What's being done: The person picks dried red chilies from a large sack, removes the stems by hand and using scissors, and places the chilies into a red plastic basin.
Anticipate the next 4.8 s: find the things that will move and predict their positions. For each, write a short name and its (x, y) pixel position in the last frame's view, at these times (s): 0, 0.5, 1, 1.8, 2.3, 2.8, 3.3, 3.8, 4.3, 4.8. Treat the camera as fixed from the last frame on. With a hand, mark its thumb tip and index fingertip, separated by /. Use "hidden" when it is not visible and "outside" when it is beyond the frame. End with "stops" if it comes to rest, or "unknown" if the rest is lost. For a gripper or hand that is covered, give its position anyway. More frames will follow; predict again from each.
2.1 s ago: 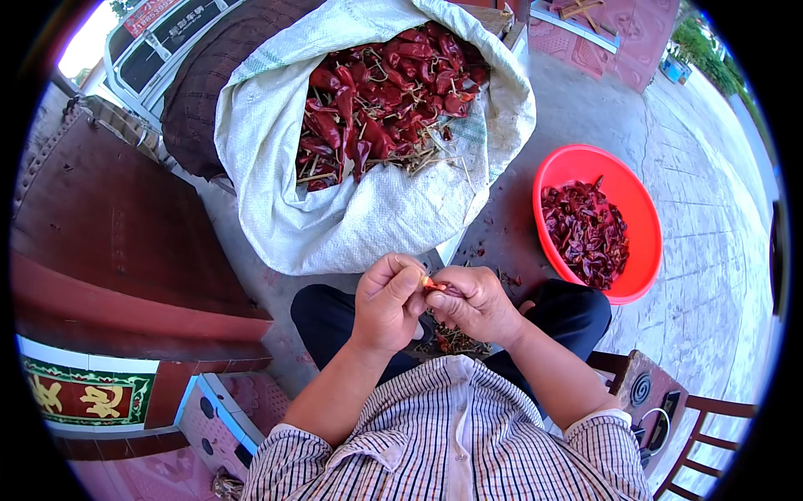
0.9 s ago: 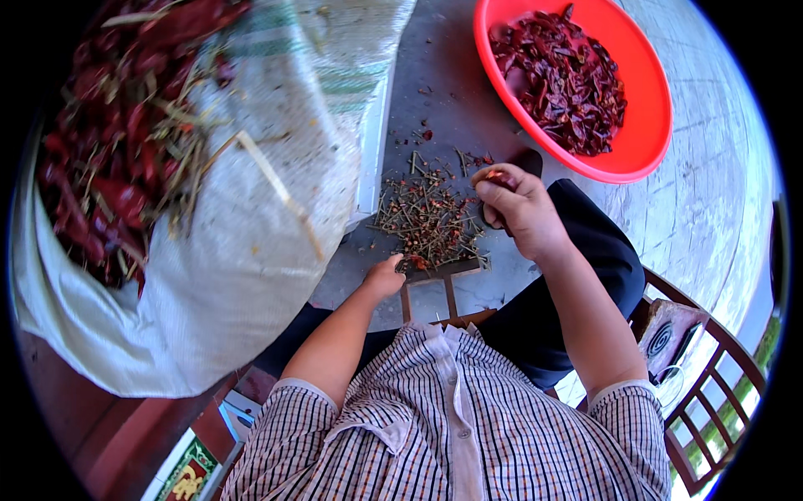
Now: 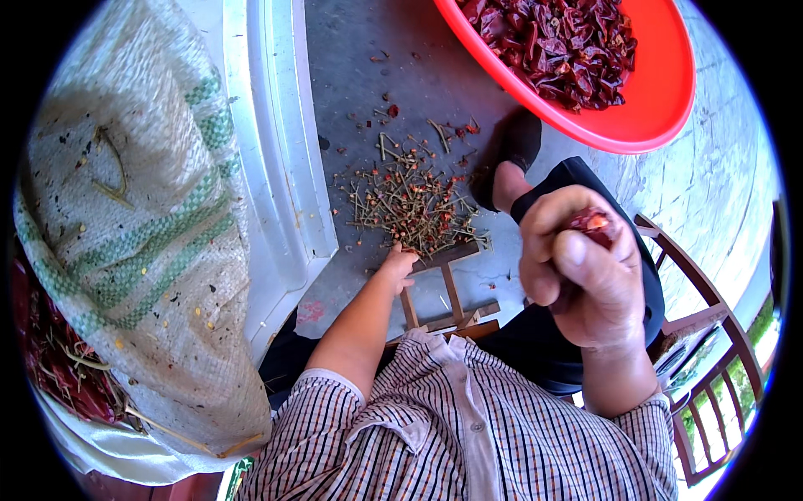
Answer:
dark red dried chili: (590, 228) (640, 197) (550, 195) (390, 435) (373, 487) hidden hidden hidden hidden hidden
small orange chili piece: hidden (412, 249) (408, 231) (363, 435) hidden hidden hidden hidden hidden hidden
dark red dried chili: hidden hidden hidden hidden hidden hidden hidden (278, 492) (330, 482) (347, 496)
left hand: (418, 255)/(409, 245) (411, 251)/(406, 246) (405, 242)/(403, 235) (366, 439)/(360, 438) (292, 464)/(307, 462) (277, 484)/(252, 480) (115, 384)/(114, 370) (304, 483)/(292, 479) (319, 484)/(310, 483) (261, 483)/(264, 484)
right hand: (564, 240)/(532, 221) (647, 180)/(608, 152) (517, 208)/(509, 189) (375, 446)/(365, 424) (353, 491)/(352, 474) unknown

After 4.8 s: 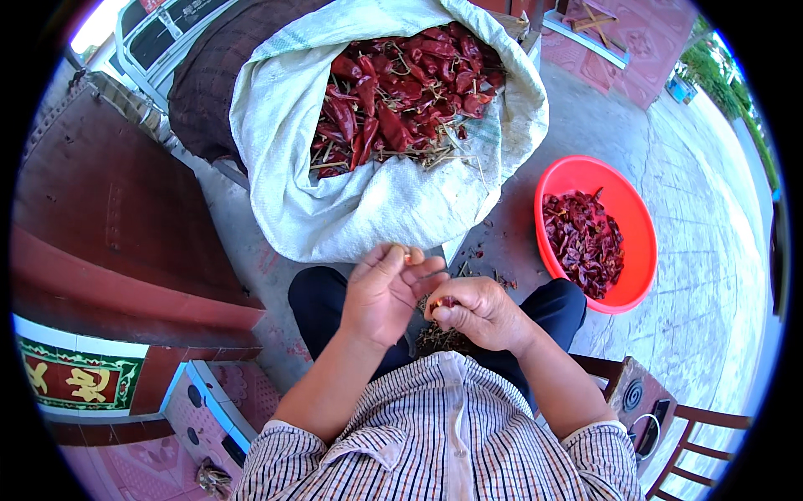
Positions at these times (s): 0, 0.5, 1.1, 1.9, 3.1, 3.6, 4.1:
dark red dried chili: (444, 303) (499, 291) (490, 262) hidden hidden hidden hidden
dark red dried chili: hidden hidden (392, 206) (458, 292) (509, 285) (501, 293) (482, 284)
left hand: (397, 251)/(404, 250) (392, 160)/(401, 140) (403, 222)/(393, 195) (436, 283)/(438, 285) (400, 211)/(397, 200) (350, 139)/(330, 131) (345, 161)/(340, 161)
right hand: (434, 313)/(434, 316) (485, 303)/(479, 292) (459, 270)/(465, 231) (442, 307)/(445, 312) (496, 290)/(489, 287) (486, 297)/(481, 297) (458, 293)/(457, 277)

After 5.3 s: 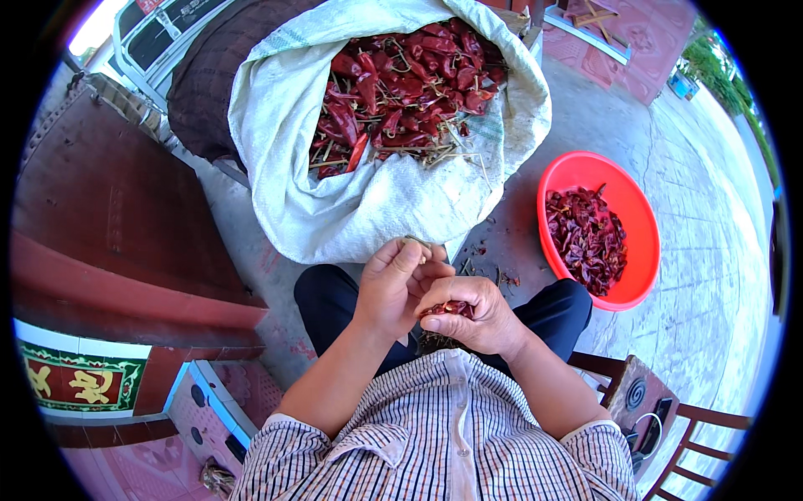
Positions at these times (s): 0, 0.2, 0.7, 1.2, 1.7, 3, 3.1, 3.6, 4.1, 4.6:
long red dried chili: (449, 309) (487, 285) hidden hidden hidden hidden hidden hidden hidden hidden
bright orange-red chili: (358, 152) (358, 152) (357, 146) (303, 128) outside hidden hidden hidden hidden hidden
dark red dried chili: hidden hidden hidden hidden hidden hidden hidden hidden (404, 195) (441, 273)
left hand: (404, 246)/(421, 254) (445, 279)/(436, 281) (349, 160)/(338, 162) (314, 144)/(305, 145) (496, 5)/(506, 28) (355, 123)/(343, 89) (350, 133)/(352, 107) (345, 162)/(344, 146) (391, 233)/(389, 220) (425, 259)/(432, 249)
right hand: (427, 321)/(425, 311) (475, 293)/(476, 275) (584, 204)/(581, 169) (391, 457)/(369, 409) (327, 341)/(323, 318) (487, 323)/(488, 289) (450, 390)/(449, 351) outside/(401, 471) (413, 193)/(396, 195) (435, 260)/(421, 259)

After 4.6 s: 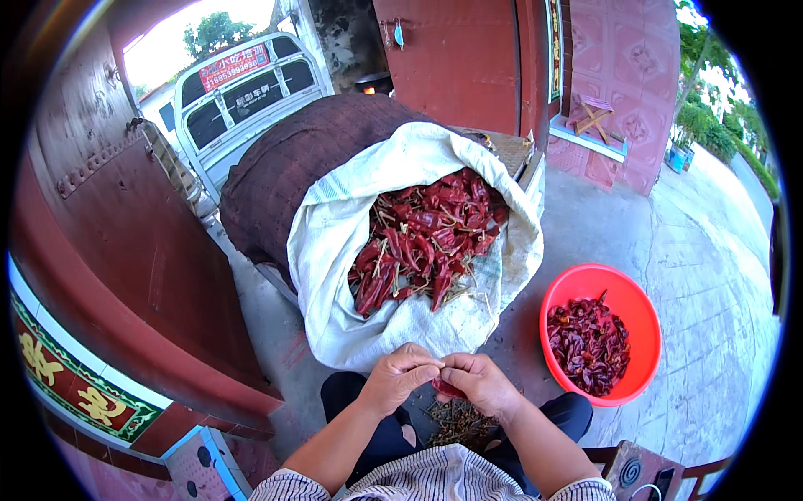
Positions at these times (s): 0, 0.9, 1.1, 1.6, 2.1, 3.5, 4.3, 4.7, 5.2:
dark red dried chili: (445, 386) (452, 370) (453, 366) (463, 368) (471, 368) (474, 344) hidden hidden hidden
dark red dried chili: hidden hidden hidden hidden hidden (409, 294) (462, 372) (474, 384) hidden
left hand: (433, 375)/(440, 367) (454, 358)/(451, 359) (443, 351)/(449, 361) (448, 348)/(457, 358) (460, 347)/(464, 360) (408, 316)/(391, 311) (442, 374)/(442, 375) (432, 362)/(439, 372) (414, 267)/(400, 240)
right hand: (441, 375)/(430, 375) (460, 365)/(443, 375) (457, 366)/(443, 383) (462, 371)/(451, 387) (464, 377)/(464, 383) (454, 350)/(449, 351) (443, 381)/(439, 388) (458, 396)/(453, 400) (568, 342)/(578, 322)

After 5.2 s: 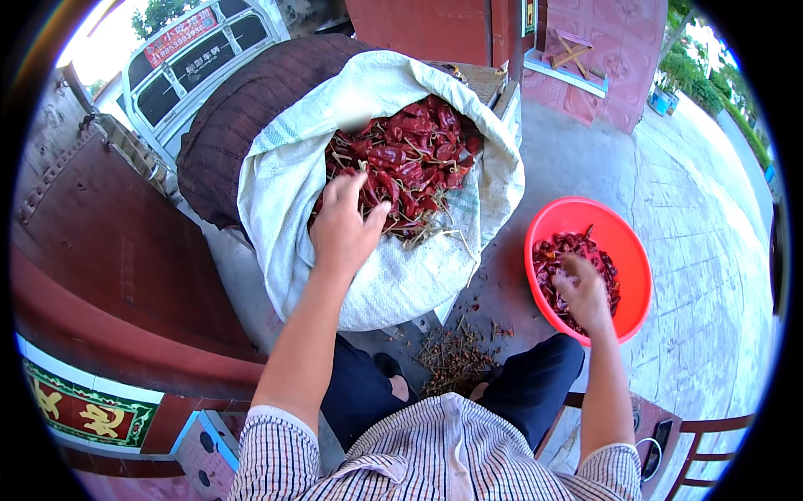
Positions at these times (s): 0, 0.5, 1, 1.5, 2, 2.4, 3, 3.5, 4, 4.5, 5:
dark red dried chili: hidden hidden (388, 253) (400, 271) (388, 293) (392, 307) (402, 322) (500, 345) (468, 336) (502, 312) hidden
long thin chili stem: hidden hidden hidden hidden (365, 259) (382, 261) (416, 270) (444, 353) hidden hidden hidden
thick dry chili stalk: hidden hidden hidden hidden hidden hidden hidden hidden hidden (372, 202) (337, 199)
left hand: (380, 207)/(361, 179) (354, 237)/(342, 212) (365, 264)/(351, 243) (388, 279)/(381, 265) (374, 297)/(373, 288) (376, 305)/(374, 300) (360, 305)/(368, 308) (433, 375)/(435, 361) (365, 251)/(351, 226) (369, 222)/(365, 208) (339, 207)/(332, 204)
right hand: (558, 281)/(567, 258) (454, 312)/(450, 302) (382, 254)/(379, 258) (390, 291)/(388, 269) (370, 316)/(380, 306) (373, 320)/(385, 328) (387, 343)/(389, 335) (484, 367)/(465, 345) (446, 346)/(449, 339) (485, 316)/(484, 317) (546, 271)/(556, 250)

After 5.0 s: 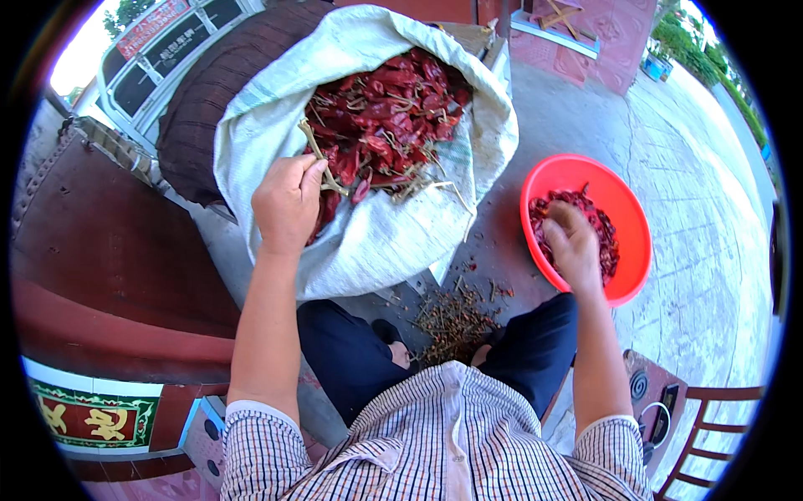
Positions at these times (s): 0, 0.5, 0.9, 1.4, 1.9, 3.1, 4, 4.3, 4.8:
thick dry chili stalk: (319, 157) (320, 186) (335, 178) (371, 194) (344, 173) (442, 301) (440, 313) hidden hidden
plump red dried chili: hidden hidden (357, 189) (377, 186) (388, 176) (432, 282) (496, 308) (467, 327) (448, 343)
left hand: (322, 164)/(314, 161) (322, 196)/(316, 190) (338, 202)/(327, 176) (340, 225)/(337, 199) (327, 212)/(320, 197) (410, 291)/(405, 285) (416, 323)/(408, 299) (451, 329)/(459, 305) (438, 326)/(443, 326)
right hand: (546, 224)/(556, 202) (369, 200)/(361, 154) (355, 205)/(357, 173) (371, 205)/(376, 176) (378, 192)/(390, 165) (411, 312)/(418, 294) (461, 327)/(462, 320) (443, 348)/(455, 343) (438, 354)/(440, 350)

